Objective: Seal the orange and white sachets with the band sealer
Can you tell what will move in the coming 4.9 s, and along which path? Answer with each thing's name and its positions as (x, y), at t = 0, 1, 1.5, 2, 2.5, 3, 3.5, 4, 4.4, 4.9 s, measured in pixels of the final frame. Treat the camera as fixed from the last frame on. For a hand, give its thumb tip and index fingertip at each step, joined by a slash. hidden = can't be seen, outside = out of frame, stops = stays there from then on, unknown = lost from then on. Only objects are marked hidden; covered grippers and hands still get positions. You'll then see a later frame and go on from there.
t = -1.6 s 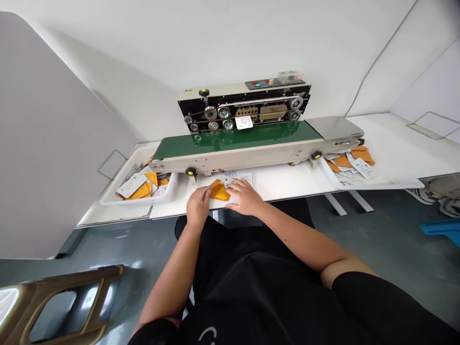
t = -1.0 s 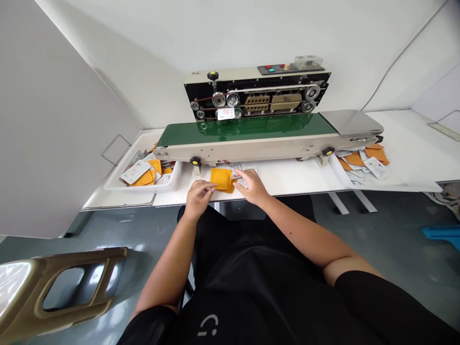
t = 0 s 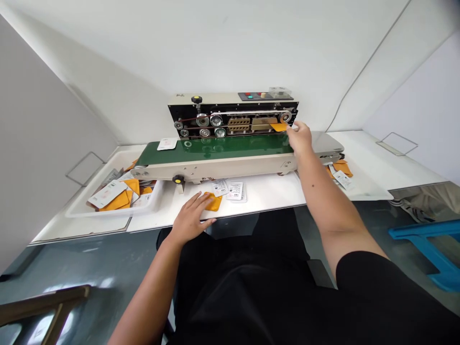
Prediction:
orange sachet: (279, 127) (240, 133) (240, 133) (240, 133) (240, 133) (240, 133) hidden hidden hidden hidden
orange sachet: (213, 202) (210, 203) (293, 126) (276, 129) stops
white printed sachet: hidden hidden hidden hidden hidden hidden hidden hidden (309, 126) (241, 131)
left hand: (214, 218)/(213, 199) (201, 210)/(202, 200) (203, 209)/(202, 196) (208, 211)/(208, 199) (234, 196)/(225, 180) (234, 194)/(232, 178) (232, 200)/(231, 182) (230, 195)/(231, 185) (228, 194)/(232, 185) (223, 183)/(223, 182)

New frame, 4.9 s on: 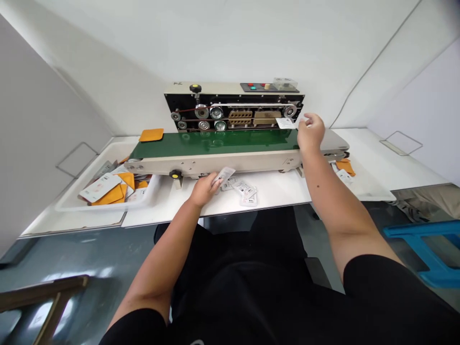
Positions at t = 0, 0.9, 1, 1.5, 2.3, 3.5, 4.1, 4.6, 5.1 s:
white printed sachet: (224, 176) (256, 160) (290, 132) (284, 121) (284, 121) (284, 121) (284, 121) hidden hidden
white printed sachet: hidden hidden hidden (230, 185) (229, 172) (282, 123) stops
white printed sachet: hidden hidden hidden hidden hidden (220, 186) (229, 185) (310, 120) (284, 123)
orange sachet: hidden hidden hidden hidden hidden (212, 179) (212, 179) (217, 178) (223, 183)
left hand: (222, 179)/(223, 178) (227, 186)/(228, 175) (230, 191)/(232, 178) (230, 189)/(232, 183) (223, 182)/(223, 182) (217, 193)/(219, 190) (218, 192)/(219, 194) (226, 193)/(223, 178) (221, 189)/(223, 185)
right hand: (299, 122)/(297, 120) (265, 160)/(263, 152) (293, 138)/(296, 129) (298, 123)/(298, 118) (237, 173)/(239, 174) (292, 134)/(293, 127) (234, 181)/(233, 188) (308, 113)/(306, 120) (305, 119)/(304, 115)

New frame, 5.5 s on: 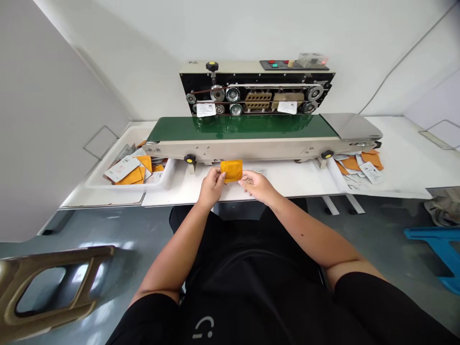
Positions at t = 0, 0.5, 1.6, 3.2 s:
orange sachet: (231, 170) (239, 175) (309, 104) (309, 104)
left hand: (224, 172)/(224, 173) (230, 180)/(233, 176) (238, 186)/(240, 172) (244, 202)/(251, 190)
right hand: (240, 181)/(239, 177) (251, 173)/(248, 175) (328, 107)/(319, 109) (343, 88)/(347, 85)

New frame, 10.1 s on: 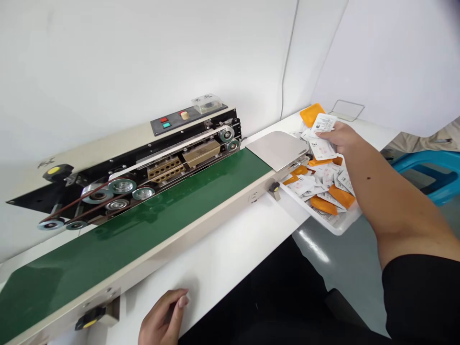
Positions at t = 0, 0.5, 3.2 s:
bunch of orange and white sachets: (318, 130) (338, 121) (197, 282)
right hand: (315, 135)/(317, 126) (334, 124)/(343, 113) (215, 302)/(199, 279)

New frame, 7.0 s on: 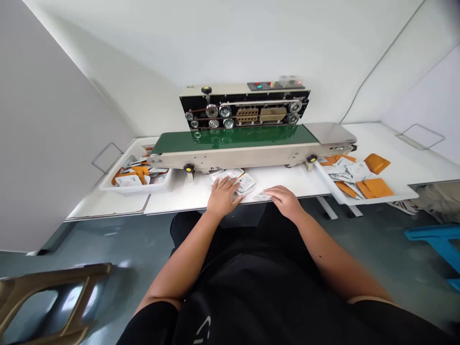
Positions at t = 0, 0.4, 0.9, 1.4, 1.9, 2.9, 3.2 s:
white printed sachet: (262, 196) (313, 113) (203, 117) stops
white printed sachet: (246, 180) (246, 180) (246, 180) (260, 170) (297, 116) (255, 113) (255, 113)
white printed sachet: hidden hidden hidden (246, 187) (246, 187) (298, 133) (294, 116)
right hand: (271, 194)/(265, 192) (316, 119)/(313, 119) (268, 165)/(263, 155) (269, 172)/(267, 170) (298, 113)/(302, 111) (304, 133)/(301, 137) (300, 118)/(302, 117)

